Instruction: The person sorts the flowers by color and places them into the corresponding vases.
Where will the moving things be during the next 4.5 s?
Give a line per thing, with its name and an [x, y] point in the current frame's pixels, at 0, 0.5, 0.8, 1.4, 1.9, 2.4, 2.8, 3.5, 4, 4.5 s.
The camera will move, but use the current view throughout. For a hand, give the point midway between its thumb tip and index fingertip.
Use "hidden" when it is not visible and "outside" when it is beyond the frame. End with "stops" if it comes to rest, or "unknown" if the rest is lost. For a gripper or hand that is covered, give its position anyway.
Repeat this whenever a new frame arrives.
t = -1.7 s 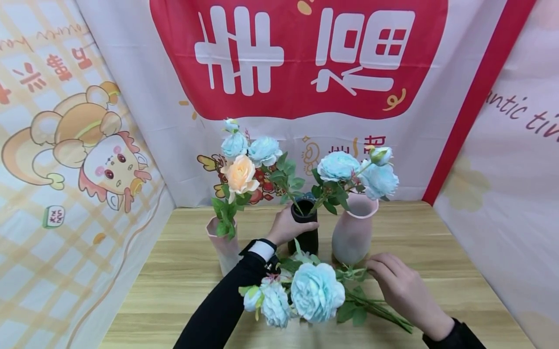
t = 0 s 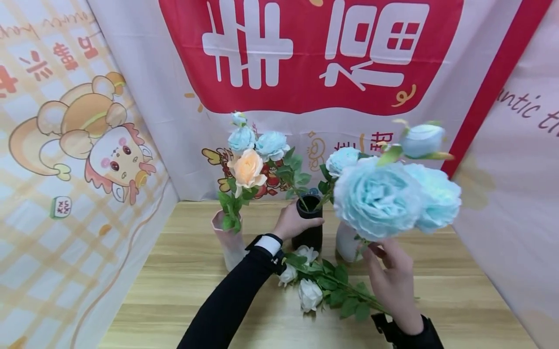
light blue peony stem: [389, 202] [437, 195] [462, 183] [461, 190] [454, 185] [412, 165] [358, 151] [290, 157] [286, 174] [286, 174]
right hand: [359, 240] [356, 230] [367, 215] [372, 195] [370, 186] [348, 184] [330, 182] [301, 196] [311, 208] [320, 229]

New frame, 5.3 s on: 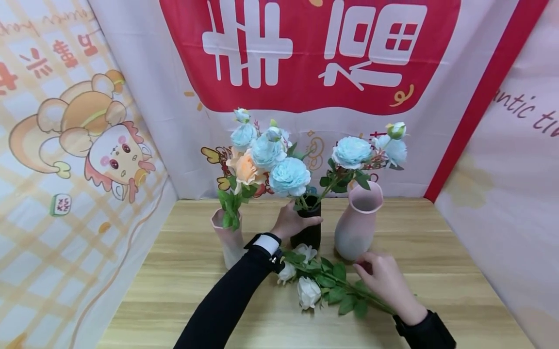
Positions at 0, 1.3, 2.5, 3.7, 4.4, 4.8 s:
left hand: [312, 207] [306, 235] [360, 215] stops
right hand: [350, 265] [353, 287] [342, 286] [341, 285] [345, 286] [346, 287]

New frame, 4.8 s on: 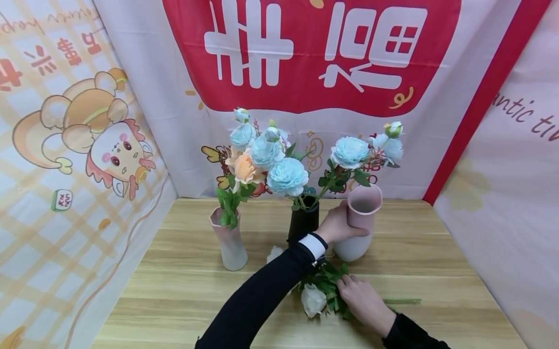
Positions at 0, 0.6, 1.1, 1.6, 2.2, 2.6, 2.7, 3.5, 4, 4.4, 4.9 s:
white rose: [328, 273] [329, 275] [330, 275] [331, 274] [333, 279] [335, 283] [335, 285] [341, 287] [352, 289] [360, 262] [405, 216]
right hand: [343, 287] [347, 285] [351, 280] [363, 274] [369, 269] [370, 268] [370, 267] [375, 263] [379, 257] [382, 253] [389, 238]

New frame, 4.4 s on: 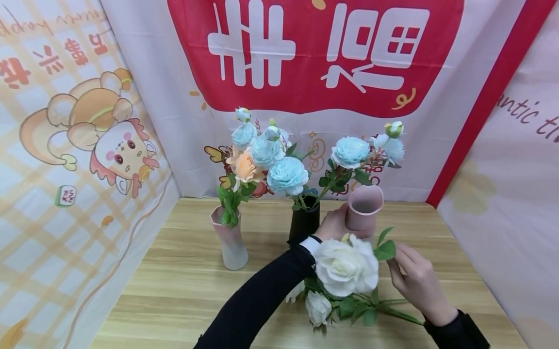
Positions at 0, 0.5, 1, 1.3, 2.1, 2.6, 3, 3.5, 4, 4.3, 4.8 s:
white rose: [360, 262] [406, 216] [454, 192] [486, 189] [500, 199] [499, 198] [489, 189] [446, 167] [401, 187] [403, 191] [403, 191]
right hand: [382, 254] [389, 238] [399, 224] [414, 213] [453, 195] [447, 195] [429, 194] [386, 195] [375, 199] [379, 208] [366, 262]

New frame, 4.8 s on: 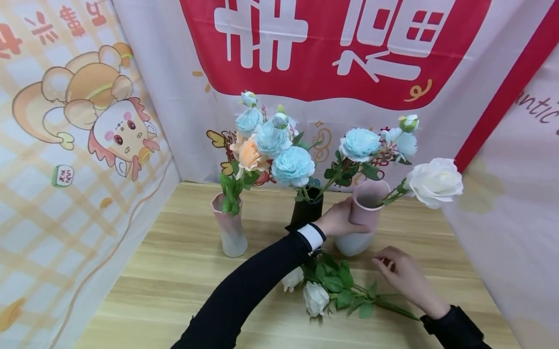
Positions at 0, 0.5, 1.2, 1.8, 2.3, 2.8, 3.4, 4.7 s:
white rose: [334, 269] [334, 269] [335, 267] [336, 264] [341, 261] [347, 264] [353, 266] [357, 279]
right hand: [368, 258] [350, 286] [353, 283] [358, 280] [373, 272] [380, 268] [387, 265] [386, 266]

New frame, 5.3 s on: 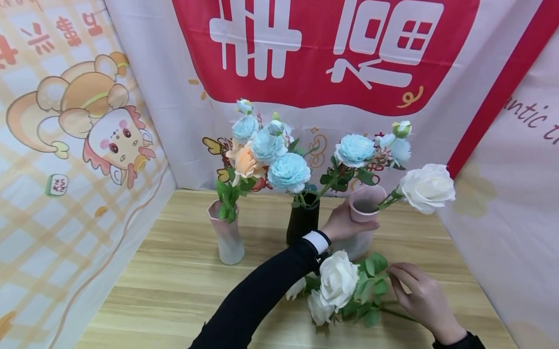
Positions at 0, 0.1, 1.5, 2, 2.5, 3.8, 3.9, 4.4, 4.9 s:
white rose: [360, 278] [361, 277] hidden hidden hidden [496, 229] [497, 228] [487, 219] [465, 212]

